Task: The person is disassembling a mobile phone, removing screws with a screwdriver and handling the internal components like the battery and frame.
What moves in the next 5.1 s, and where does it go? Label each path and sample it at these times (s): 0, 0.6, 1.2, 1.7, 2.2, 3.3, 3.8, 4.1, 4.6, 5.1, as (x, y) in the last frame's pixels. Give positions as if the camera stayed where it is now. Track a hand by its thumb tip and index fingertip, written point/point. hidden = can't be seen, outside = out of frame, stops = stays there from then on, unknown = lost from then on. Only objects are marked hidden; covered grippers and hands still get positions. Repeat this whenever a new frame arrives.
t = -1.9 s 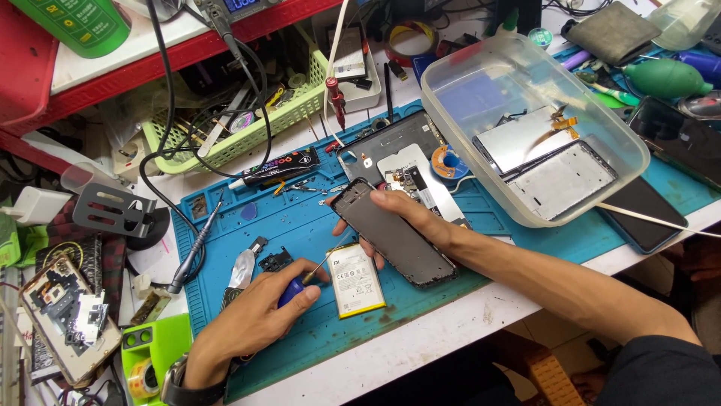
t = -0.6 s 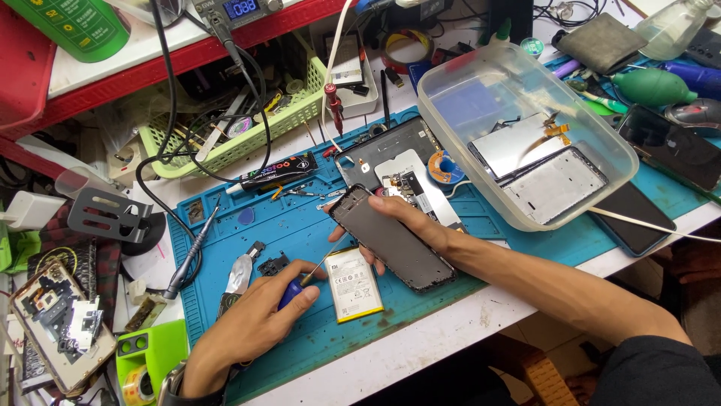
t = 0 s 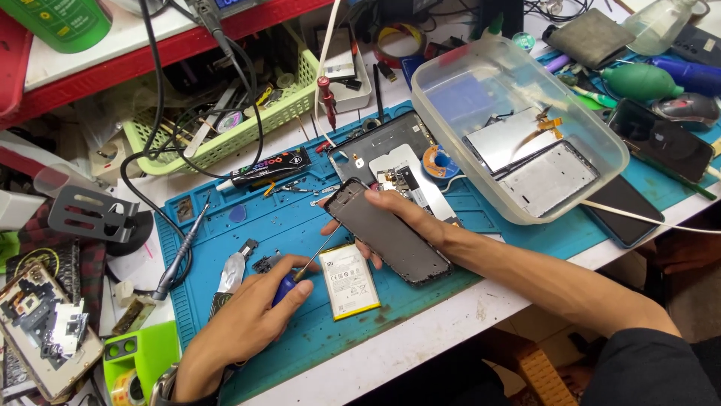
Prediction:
right hand: (366, 194)/(321, 203) (363, 194)/(322, 211) (365, 192)/(322, 209) (364, 191)/(320, 209) (364, 194)/(321, 210) (362, 194)/(326, 229) (367, 188)/(325, 216) stops

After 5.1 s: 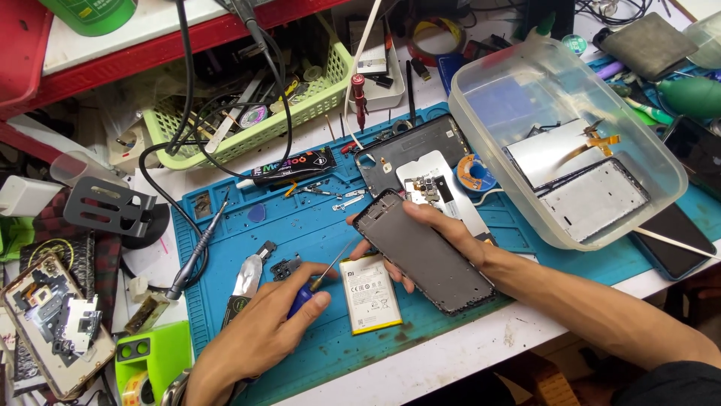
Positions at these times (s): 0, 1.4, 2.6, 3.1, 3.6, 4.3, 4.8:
gray phone frame: (424, 253) (425, 255) (410, 260) (407, 264) (406, 266) (406, 265) (407, 258)
blue electric screwdriver tool: (299, 303) (294, 302) (205, 289) (210, 314) stops
left hand: (326, 295)/(336, 281) (323, 293)/(334, 278) (242, 270)/(212, 253) (326, 302)/(310, 276) (379, 273)/(371, 270) (367, 237)/(365, 267) (377, 260)/(378, 244)
right hand: (404, 203)/(349, 221) (404, 202)/(348, 224) (389, 241)/(354, 259) (387, 227)/(363, 250) (375, 232)/(369, 230) (384, 237)/(374, 243) (417, 213)/(373, 227)

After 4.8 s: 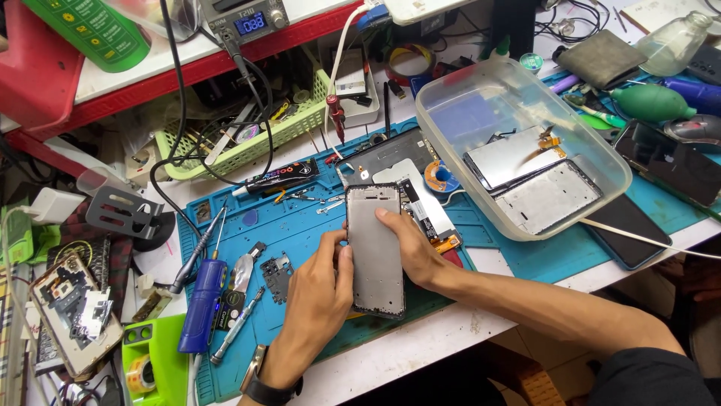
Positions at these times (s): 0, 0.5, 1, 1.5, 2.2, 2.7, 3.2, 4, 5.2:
gray phone frame: (375, 249) (370, 256) (354, 278) (362, 265) (356, 270) (360, 258) (355, 275) stops
left hand: (348, 251)/(351, 239) (342, 249)/(343, 252) (325, 238)/(320, 280) (333, 245)/(335, 230) (324, 244)/(327, 231) (332, 252)/(329, 218) (324, 246)/(324, 232) (326, 245)/(322, 223) (329, 248)/(316, 212)
right hand: (379, 208)/(346, 223) (372, 221)/(346, 229) (354, 262)/(344, 264) (359, 231)/(341, 237) (351, 243)/(332, 238) (357, 228)/(334, 212) (352, 250)/(336, 246) (351, 247)/(334, 247) (355, 250)/(332, 237)

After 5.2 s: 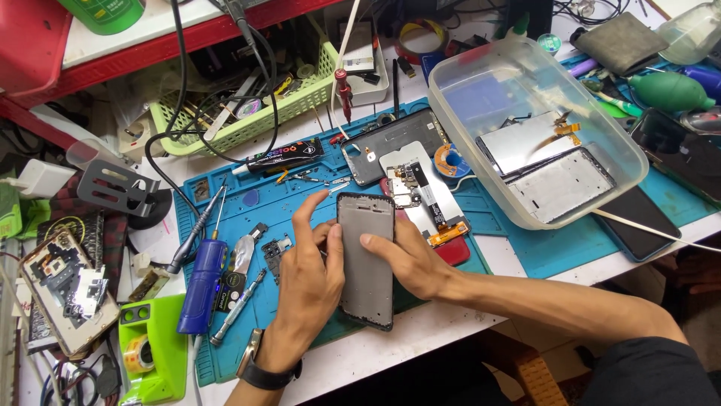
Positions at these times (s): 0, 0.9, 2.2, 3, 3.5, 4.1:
right hand: (363, 234)/(339, 220) (365, 253)/(344, 240) (362, 245)/(345, 231) (358, 248)/(342, 231) (359, 238)/(342, 216) (362, 237)/(387, 227)

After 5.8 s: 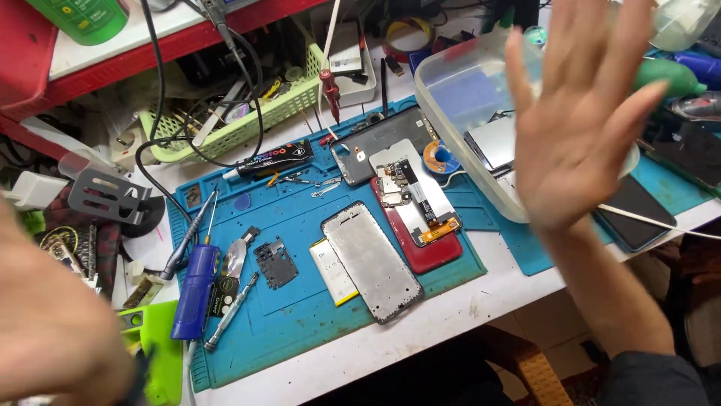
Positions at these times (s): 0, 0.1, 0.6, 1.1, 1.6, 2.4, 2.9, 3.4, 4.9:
right hand: (650, 103)/outside (566, 160)/(566, 76) (388, 303)/(364, 223) (368, 209)/(398, 116) (364, 260)/(346, 191) (344, 232)/(330, 198) (346, 250)/(316, 195) (457, 150)/(427, 73) (335, 284)/(311, 221)

